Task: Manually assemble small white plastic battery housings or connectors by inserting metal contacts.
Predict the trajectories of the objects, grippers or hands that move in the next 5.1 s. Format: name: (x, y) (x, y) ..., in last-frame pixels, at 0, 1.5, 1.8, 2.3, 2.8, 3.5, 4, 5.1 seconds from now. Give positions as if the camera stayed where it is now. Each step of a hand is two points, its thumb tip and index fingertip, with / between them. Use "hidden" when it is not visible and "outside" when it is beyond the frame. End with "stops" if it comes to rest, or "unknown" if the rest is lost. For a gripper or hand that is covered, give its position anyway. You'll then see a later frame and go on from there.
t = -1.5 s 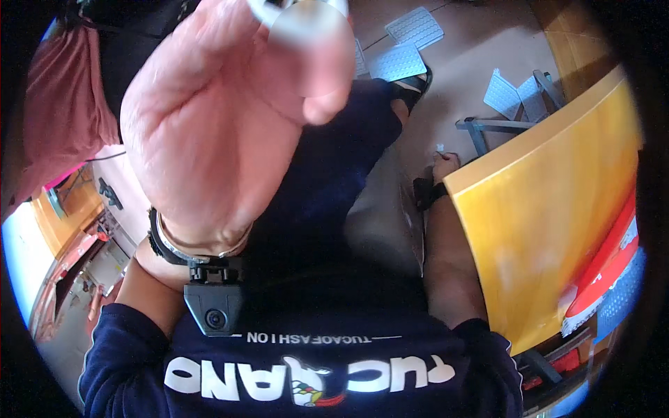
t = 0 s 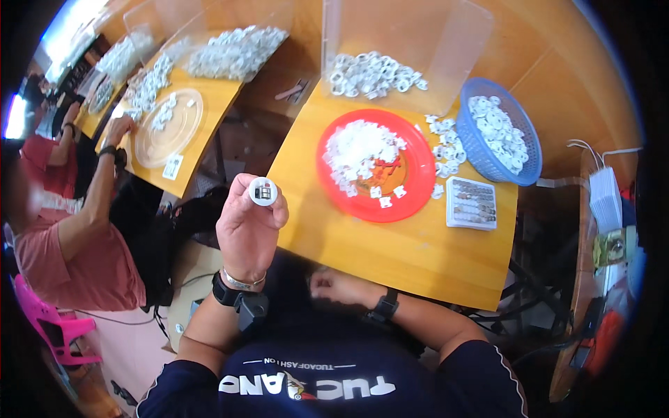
round white plastic battery housing: (262, 191) (370, 199) (374, 192) (389, 163) (396, 171) (391, 167) stops
small white plastic battery cover: hidden (384, 190) (390, 177) (399, 157) (400, 157) (402, 165) (395, 173) (388, 172)
left hand: (244, 192)/(258, 189) (354, 189)/(365, 190) (357, 180)/(369, 180) (376, 150)/(386, 157) (385, 157)/(395, 163) (382, 154)/(393, 162) (383, 158)/(392, 166) (384, 158)/(388, 161)
right hand: (315, 295)/(315, 293) (393, 187)/(387, 179) (387, 186)/(383, 172) (401, 157)/(396, 145) (407, 159)/(404, 149) (411, 164)/(410, 158) (406, 171)/(404, 166) (391, 170)/(397, 167)

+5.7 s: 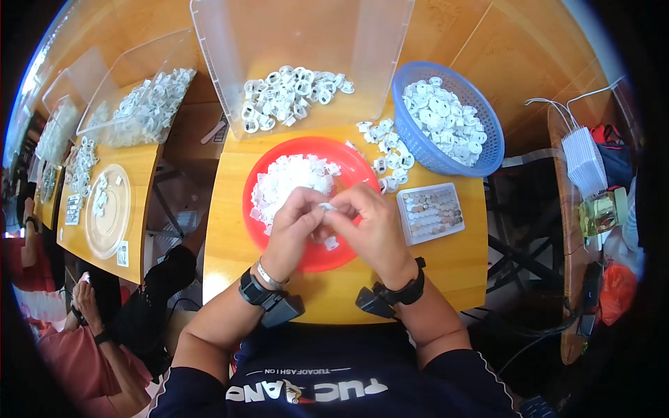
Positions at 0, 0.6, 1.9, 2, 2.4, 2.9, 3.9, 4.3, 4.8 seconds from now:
round white plastic battery housing: hidden hidden hidden hidden hidden hidden (379, 183) (371, 185) (361, 187)
left hand: (316, 207)/(324, 205) (312, 207)/(316, 202) (317, 216)/(320, 210) (317, 217)/(320, 212) (317, 217)/(321, 213) (317, 214)/(320, 202) (305, 204)/(305, 183) (300, 194)/(302, 185) (280, 185)/(287, 181)
right hand: (330, 213)/(337, 207) (327, 215)/(328, 204) (329, 220)/(332, 212) (330, 220)/(333, 212) (329, 222)/(332, 214) (333, 206)/(332, 202) (391, 163)/(391, 160) (383, 177)/(378, 176) (369, 178)/(364, 174)

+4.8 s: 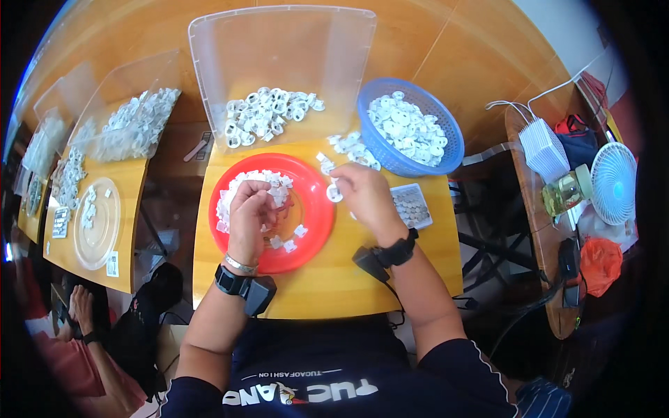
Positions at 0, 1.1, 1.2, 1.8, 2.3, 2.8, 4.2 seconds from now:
round white plastic battery housing: (334, 192) (290, 219) (289, 220) (300, 209) (290, 204) (287, 204) (306, 219)
left hand: (263, 192)/(269, 188) (281, 199)/(295, 205) (282, 199)/(293, 208) (286, 201)/(299, 200) (278, 198)/(290, 196) (274, 202)/(283, 196) (297, 213)/(303, 212)
right hand: (342, 183)/(337, 180) (304, 226)/(295, 205) (301, 230)/(294, 207) (297, 221)/(312, 205) (301, 229)/(311, 203) (391, 208)/(388, 204) (311, 220)/(313, 218)

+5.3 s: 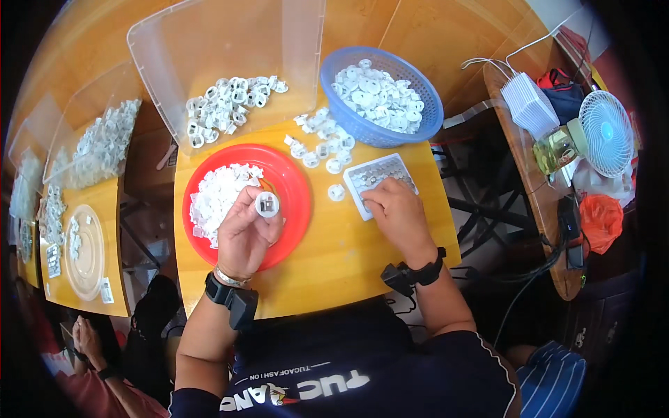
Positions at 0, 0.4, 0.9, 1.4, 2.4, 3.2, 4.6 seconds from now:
round white plastic battery housing: (267, 205) (273, 208) (282, 211) (284, 213) (280, 207) stops
silver button cell battery: hidden (366, 194) (287, 211) (287, 213) (281, 207) hidden hidden
left hand: (253, 203)/(261, 199) (257, 204)/(268, 202) (266, 208)/(276, 204) (277, 210)/(283, 205) (267, 204)/(275, 202) stops
right hand: (371, 201)/(368, 198) (368, 198)/(368, 197) (297, 211)/(297, 206) (297, 211)/(297, 207) (288, 203)/(288, 204) (284, 204)/(285, 203) (281, 203)/(283, 200)

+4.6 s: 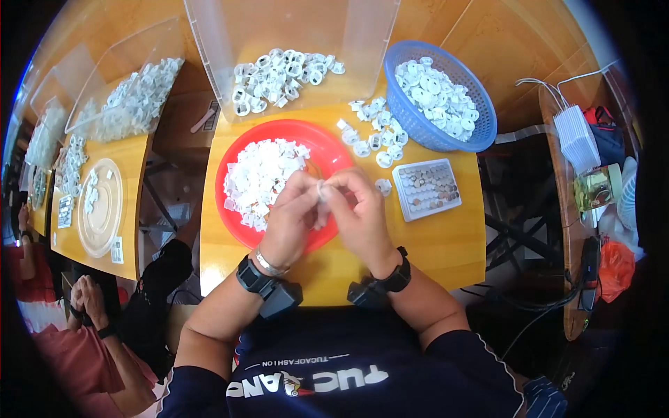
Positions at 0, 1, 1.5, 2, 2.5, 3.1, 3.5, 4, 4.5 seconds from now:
round white plastic battery housing: (321, 190) (315, 188) (269, 162) (277, 163) (308, 184) (311, 186) (310, 184) (316, 190) (319, 194)
small white plastic battery cover: hidden hidden (317, 208) (318, 206) (336, 178) (320, 186) (316, 187) (326, 183) (324, 188)
left hand: (313, 187)/(317, 190) (305, 185)/(313, 186) (260, 161)/(266, 162) (261, 160)/(271, 158) (297, 176)/(305, 178) (295, 176)/(306, 180) (297, 176)/(305, 181) (302, 180)/(311, 183) (305, 182)/(315, 183)
right hand: (326, 188)/(328, 186) (320, 192)/(322, 185) (325, 191)/(325, 183) (322, 205)/(324, 198) (343, 176)/(343, 176) (331, 189)/(332, 181) (325, 192)/(327, 186) (334, 186)/(332, 180) (334, 190)/(332, 187)

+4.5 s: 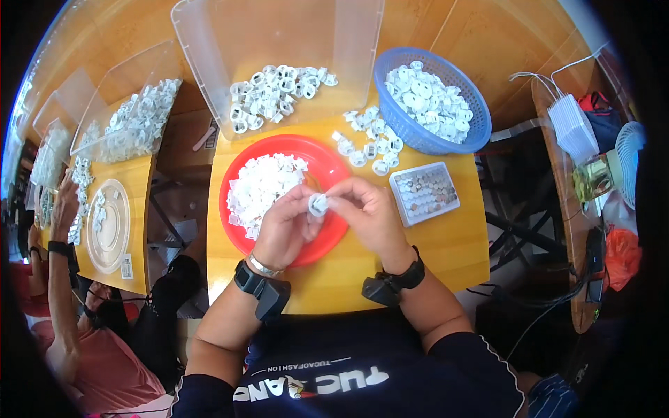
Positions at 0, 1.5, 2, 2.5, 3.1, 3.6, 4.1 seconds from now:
round white plastic battery housing: (381, 193) (381, 193) (381, 193) (381, 193) (381, 193) (375, 191) (303, 183)
left hand: (304, 194)/(313, 195) (321, 211)/(329, 198) (320, 212)/(327, 199) (318, 210)/(322, 191) (270, 180)/(276, 165) (270, 177)/(278, 164) (303, 187)/(309, 178)
right hand: (331, 201)/(330, 197) (331, 207)/(332, 197) (330, 208)/(333, 203) (332, 206)/(333, 200) (420, 138)/(418, 127) (381, 185)/(378, 183) (315, 191)/(308, 176)

